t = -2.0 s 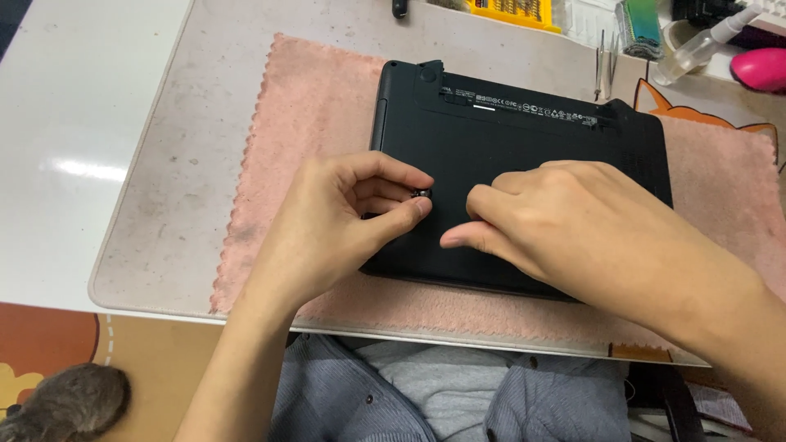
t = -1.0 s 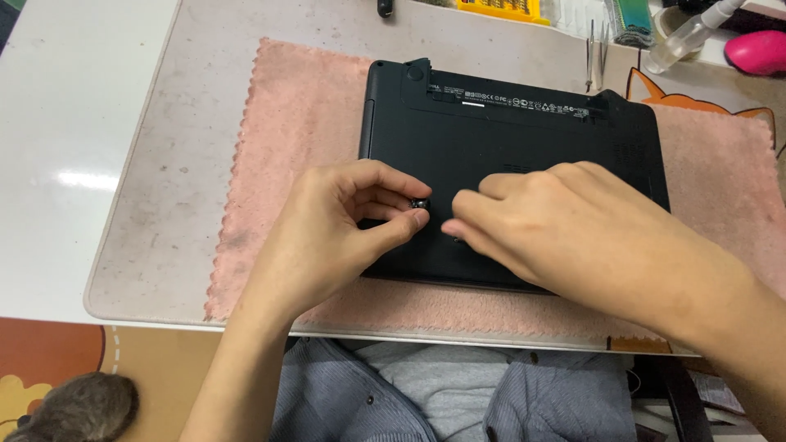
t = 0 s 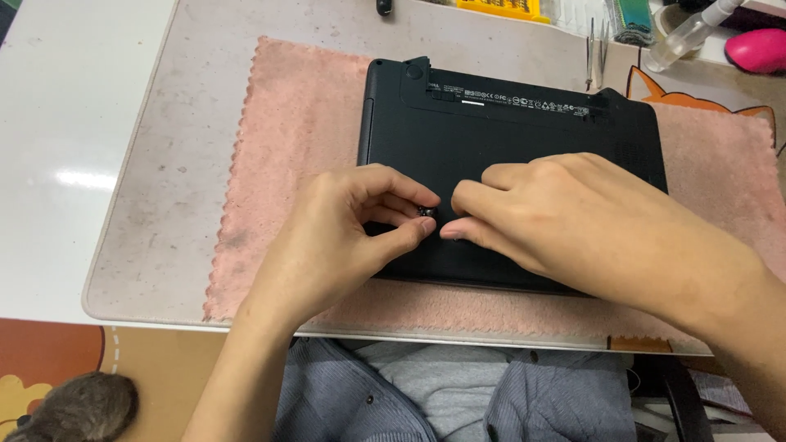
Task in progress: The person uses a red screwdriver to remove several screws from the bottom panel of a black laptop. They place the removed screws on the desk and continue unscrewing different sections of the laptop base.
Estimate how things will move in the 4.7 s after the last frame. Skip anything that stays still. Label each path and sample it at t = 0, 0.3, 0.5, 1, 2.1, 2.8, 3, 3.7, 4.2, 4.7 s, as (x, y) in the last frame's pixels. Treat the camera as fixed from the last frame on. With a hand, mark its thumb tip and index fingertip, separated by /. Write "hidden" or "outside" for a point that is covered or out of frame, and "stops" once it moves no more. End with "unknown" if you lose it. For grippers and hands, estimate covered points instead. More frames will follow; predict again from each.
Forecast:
red screwdriver: hidden (497, 200) hidden hidden (549, 96) outside (390, 1) hidden hidden hidden
small dark round magnet: (426, 211) (423, 209) (426, 211) (427, 211) (383, 139) (339, 128) (335, 117) (346, 66) (354, 30) hidden
left hand: (429, 227)/(436, 210) (426, 223)/(435, 207) (432, 225)/(438, 208) (431, 226)/(438, 208) (389, 151)/(386, 126) (340, 134)/(348, 122) (336, 123)/(341, 110) (367, 30)/(370, 31) (360, 37)/(367, 35) (365, 48)/(375, 38)
right hand: (455, 236)/(506, 226) (479, 262)/(479, 244) (460, 240)/(500, 233) (461, 241)/(498, 244) (539, 120)/(540, 74) (363, 26)/outside (363, 25)/outside (374, 31)/(398, 32) (376, 34)/(389, 39) (403, 32)/(382, 40)

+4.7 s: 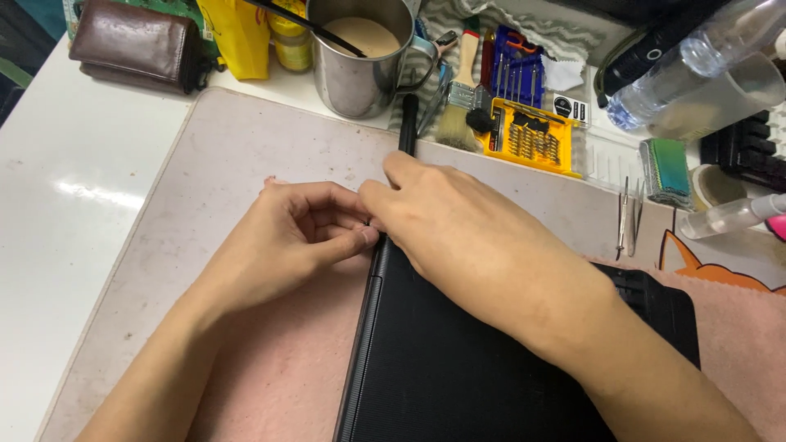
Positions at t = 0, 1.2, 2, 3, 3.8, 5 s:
left hand: (375, 237)/(387, 223) (374, 236)/(380, 216) (366, 231)/(377, 200) (369, 234)/(376, 201) (380, 244)/(384, 212) (383, 235)/(390, 213)
right hand: (420, 229)/(396, 233) (378, 262)/(372, 221) (384, 254)/(393, 240) (396, 236)/(405, 239) (369, 249)/(394, 228) (374, 220)/(404, 218)

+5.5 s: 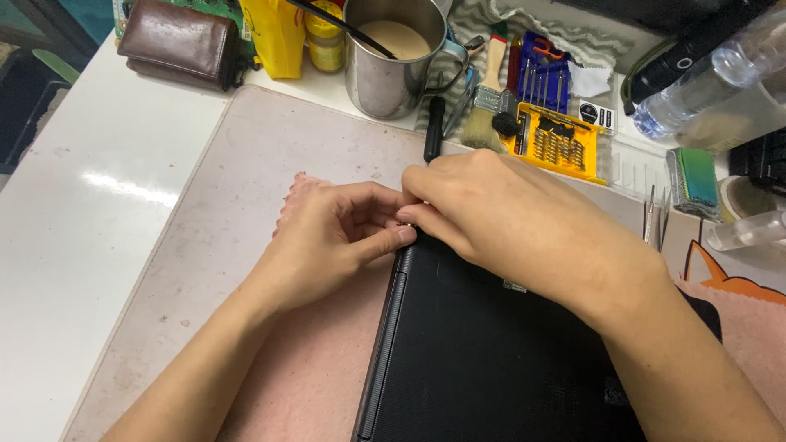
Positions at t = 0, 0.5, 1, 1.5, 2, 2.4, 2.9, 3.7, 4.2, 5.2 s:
red screwdriver: hidden (421, 211) (436, 203) (425, 209) (440, 199) (460, 189) (571, 252) outside outside (770, 357)
small dark round magnet: hidden (395, 218) (405, 215) (401, 218) (414, 220) (416, 222) (470, 277) (755, 331) (732, 321) (727, 309)
left hand: (414, 235)/(421, 217) (402, 230)/(414, 208) (410, 228)/(424, 207) (409, 231)/(420, 219) (411, 226)/(421, 208) (413, 226)/(432, 203) (466, 286)/(485, 260) (753, 335)/(741, 313) (731, 323)/(726, 313) (618, 148)/(631, 170)
right hand: (407, 214)/(446, 221) (419, 225)/(428, 220) (413, 214)/(426, 216) (405, 217)/(433, 222) (410, 206)/(429, 212) (423, 200)/(430, 202) (530, 273)/(527, 273) (785, 365)/(785, 332) (727, 336)/(730, 321) (722, 321)/(722, 300)

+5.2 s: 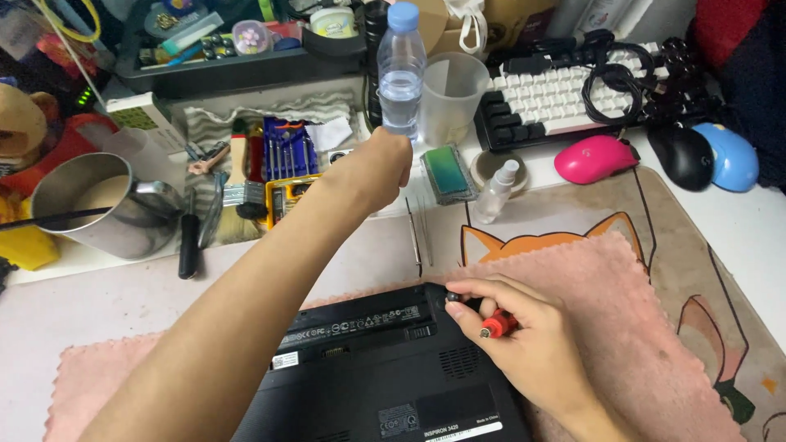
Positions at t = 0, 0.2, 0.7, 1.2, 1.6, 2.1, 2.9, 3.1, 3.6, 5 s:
red screwdriver: (497, 325) (498, 328) (498, 325) (499, 323) (486, 334) (437, 303) (423, 294) (420, 292) (412, 287) hidden
small dark round magnet: (453, 297) (455, 300) (454, 297) (453, 296) (437, 310) hidden hidden hidden (373, 280) (388, 295)
left hand: (377, 177)/(402, 187) (387, 168)/(383, 193) (381, 180)/(404, 187) (363, 188)/(406, 168) (420, 285)/(456, 306) (338, 259)/(356, 251) (367, 267)/(374, 246) (363, 263)/(372, 278) (386, 291)/(392, 264) (402, 307)/(408, 290)
right hand: (452, 311)/(448, 291) (454, 315)/(451, 294) (453, 312)/(451, 292) (453, 309)/(450, 292) (441, 321)/(436, 298) (425, 316)/(408, 287) (392, 281)/(439, 290) (386, 273)/(434, 277) (408, 297)/(402, 287) (405, 280)/(417, 270)

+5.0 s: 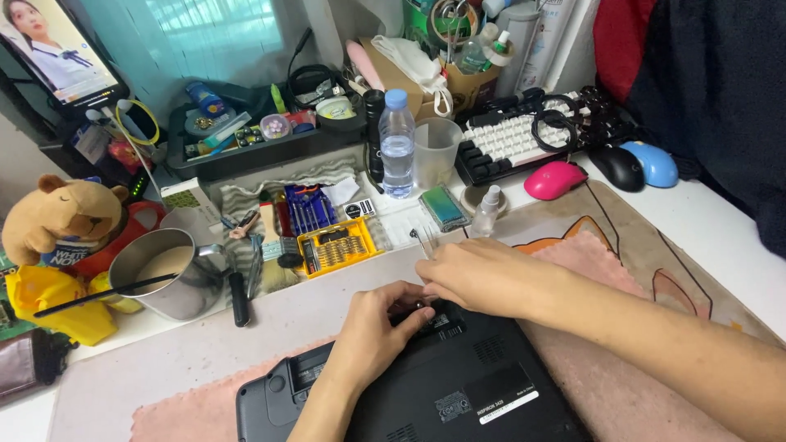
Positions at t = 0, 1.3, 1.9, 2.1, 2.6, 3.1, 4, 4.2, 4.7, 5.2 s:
red screwdriver: hidden (438, 290) (440, 290) (440, 289) (442, 286) (442, 284) (448, 271) (461, 257) (471, 265) (448, 276)
small dark round magnet: (419, 304) (418, 305) hidden hidden hidden (434, 302) stops
left hand: (432, 311)/(434, 299) (433, 314)/(425, 298) (433, 303)/(426, 292) (433, 302)/(430, 290) (436, 308)/(432, 272) (438, 309)/(441, 290) (434, 303)/(442, 289) (437, 306)/(445, 292) (436, 307)/(445, 292) (431, 302)/(443, 284)
right hand: (429, 292)/(437, 283) (433, 309)/(431, 295) (441, 305)/(439, 294) (429, 290)/(442, 291) (431, 305)/(438, 294) (442, 294)/(443, 295) (440, 282)/(446, 284) (450, 266)/(454, 272) (456, 281)/(451, 268) (440, 289)/(438, 285)

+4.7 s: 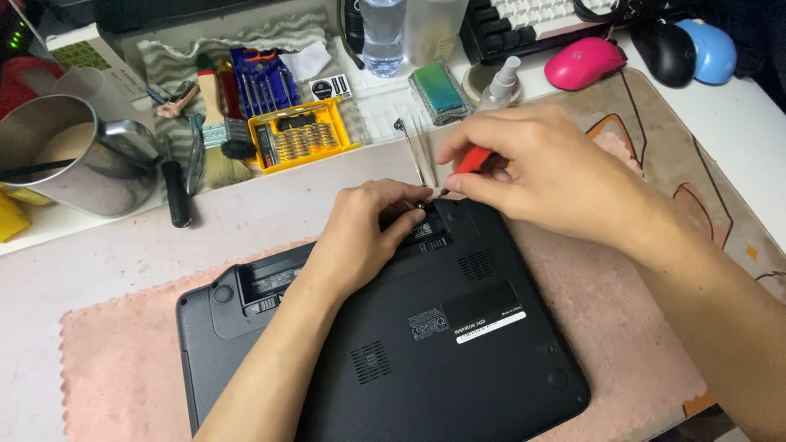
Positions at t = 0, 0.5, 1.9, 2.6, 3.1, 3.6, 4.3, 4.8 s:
red screwdriver: (473, 162) (440, 176) (436, 169) (430, 180) (431, 178) (309, 169) (216, 249) (246, 233)
small dark round magnet: (420, 205) (421, 203) (422, 204) (421, 204) (417, 200) (250, 223) hidden hidden
left hand: (422, 214)/(434, 197) (416, 207)/(433, 187) (415, 209)/(426, 202) (414, 211)/(430, 204) (412, 205)/(431, 194) (246, 237)/(258, 205) (202, 257)/(212, 233) (198, 256)/(210, 232)
right hand: (450, 183)/(446, 165) (429, 192)/(426, 187) (412, 190)/(431, 184) (420, 192)/(428, 197) (425, 189)/(424, 192) (286, 198)/(292, 177) (204, 275)/(216, 260) (211, 260)/(251, 232)

